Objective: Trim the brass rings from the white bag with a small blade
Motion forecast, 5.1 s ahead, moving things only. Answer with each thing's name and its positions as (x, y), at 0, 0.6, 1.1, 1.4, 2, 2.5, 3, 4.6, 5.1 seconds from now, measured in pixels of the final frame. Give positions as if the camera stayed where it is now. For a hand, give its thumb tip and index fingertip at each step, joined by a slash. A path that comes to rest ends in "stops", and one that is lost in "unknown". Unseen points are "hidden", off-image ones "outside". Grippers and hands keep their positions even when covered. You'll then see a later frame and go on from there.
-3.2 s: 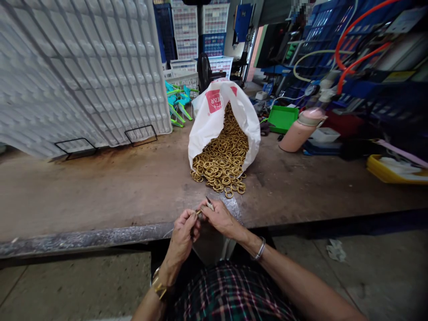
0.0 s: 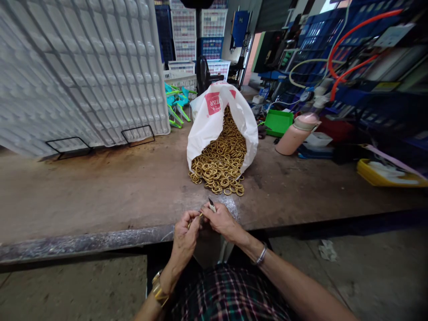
small trimming blade: (213, 206) (210, 209) (211, 207) (212, 211) (204, 218) (227, 197) (233, 193) (210, 206) (209, 207)
handful of brass rings: (190, 224) (195, 234) (194, 232) (195, 231) (195, 231) (195, 231) (193, 232) (187, 222) (194, 230)
brass ring: hidden hidden hidden hidden hidden hidden (229, 196) (198, 213) (198, 213)
right hand: (201, 207)/(204, 216) (200, 209)/(203, 219) (202, 207)/(207, 218) (206, 209)/(202, 214) (209, 222)/(202, 219) (229, 199)/(224, 194) (234, 196)/(230, 191) (200, 206)/(202, 216) (199, 206)/(202, 213)

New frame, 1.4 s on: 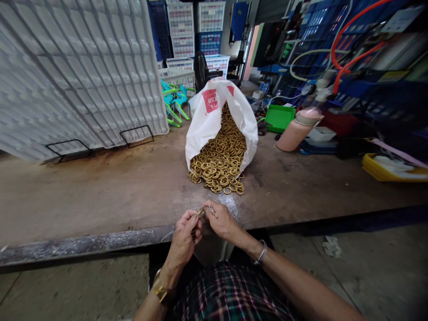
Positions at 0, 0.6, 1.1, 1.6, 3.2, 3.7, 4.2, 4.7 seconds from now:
small trimming blade: (211, 210) (203, 218) (227, 196) (233, 192) (209, 206) (208, 207) (207, 204) (226, 197)
handful of brass rings: (193, 232) (193, 232) (194, 232) (192, 233) (186, 223) (193, 230) (192, 231) (187, 229)
brass ring: hidden hidden hidden (229, 195) (197, 213) (197, 213) (197, 213) (190, 216)
right hand: (205, 209)/(201, 214) (208, 222)/(201, 218) (228, 199)/(224, 194) (234, 195)/(230, 190) (199, 206)/(201, 216) (198, 206)/(201, 213) (199, 206)/(200, 213) (222, 198)/(218, 196)

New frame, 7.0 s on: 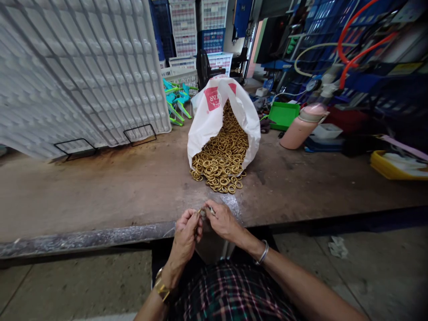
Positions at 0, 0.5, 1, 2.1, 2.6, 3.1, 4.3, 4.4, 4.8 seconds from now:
small trimming blade: (211, 210) (204, 217) (217, 192) (213, 198) (208, 202) (206, 203) (209, 202) (210, 202) (204, 213)
handful of brass rings: (196, 231) (197, 233) (197, 235) (192, 215) hidden hidden (192, 223) hidden hidden
brass ring: hidden hidden hidden (203, 202) (201, 212) (198, 214) (198, 208) stops
left hand: (199, 212)/(198, 219) (200, 212)/(200, 220) (201, 217)/(202, 226) (201, 209)/(199, 202) unknown
right hand: (206, 210)/(203, 213) (208, 218)/(202, 215) (221, 195)/(216, 191) (207, 202)/(205, 205) (203, 209)/(200, 206) (199, 203)/(198, 208) (201, 203)/(202, 214) (201, 203)/(202, 214) (208, 215)/(200, 210)

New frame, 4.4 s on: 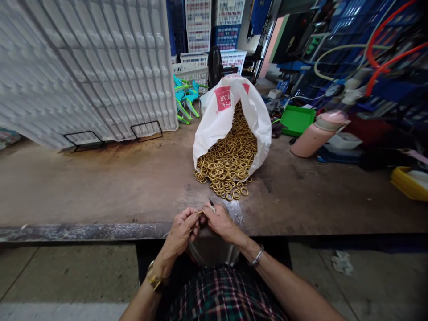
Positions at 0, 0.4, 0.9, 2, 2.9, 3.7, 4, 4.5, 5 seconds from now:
small trimming blade: (213, 206) (206, 216) (203, 219) (207, 209) (233, 196) (218, 207) stops
handful of brass rings: hidden hidden hidden (190, 234) (190, 233) (191, 219) (193, 221) (198, 233) (195, 235)
left hand: (200, 212)/(200, 219) (197, 213)/(196, 219) (198, 213)/(197, 218) (194, 216)/(193, 224) (199, 220)/(197, 217) (203, 212)/(204, 216) (205, 214)/(206, 219) (205, 216)/(205, 223) (202, 217)/(201, 223)
right hand: (204, 207)/(203, 218) (210, 220)/(202, 213) (208, 221)/(202, 217) (213, 213)/(208, 206) (236, 198)/(233, 196) (207, 209)/(209, 215) stops

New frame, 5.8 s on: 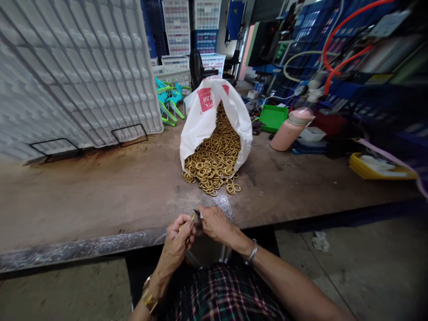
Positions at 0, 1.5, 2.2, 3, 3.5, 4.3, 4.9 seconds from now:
small trimming blade: (199, 215) (201, 206) (208, 197) (205, 202) stops
handful of brass rings: (188, 237) (178, 213) (181, 213) (183, 210) (182, 213) (188, 226) (187, 232)
brass ring: (230, 189) (191, 207) (196, 205) (195, 206) (194, 205) (192, 210) (193, 213)
left hand: (194, 220)/(194, 228) (189, 205)/(191, 206) (192, 206)/(193, 208) (194, 206)/(193, 203) (193, 206)/(193, 206) (192, 208)/(194, 212) (192, 213)/(192, 218)
right hand: (205, 219)/(198, 216) (196, 205)/(195, 208) (200, 198)/(200, 203) (196, 203)/(197, 205) (195, 203)/(199, 211) (196, 205)/(195, 209) (198, 205)/(193, 209)

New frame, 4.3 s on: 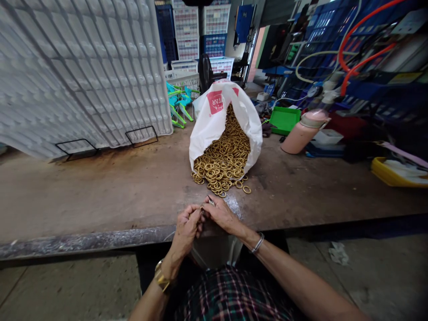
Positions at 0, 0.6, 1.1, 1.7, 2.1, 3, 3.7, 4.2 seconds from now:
small trimming blade: (211, 202) (213, 202) (206, 216) (209, 209) (209, 208) (218, 201) (213, 204) (214, 203)
handful of brass rings: (197, 225) (196, 230) (199, 230) (186, 236) (187, 233) (192, 223) (200, 225) (197, 230)
brass ring: (202, 210) (202, 212) (203, 212) (190, 222) hidden hidden hidden hidden
left hand: (201, 208)/(203, 212) (201, 212)/(202, 218) (201, 212)/(202, 220) (189, 218)/(188, 225) (195, 220)/(194, 217) (204, 216)/(204, 210) (204, 213)/(204, 217) (201, 213)/(201, 218)
right hand: (205, 205)/(205, 209) (207, 205)/(202, 209) (210, 220)/(204, 216) (208, 211)/(208, 205) (211, 210)/(207, 209) (205, 205)/(209, 209) stops

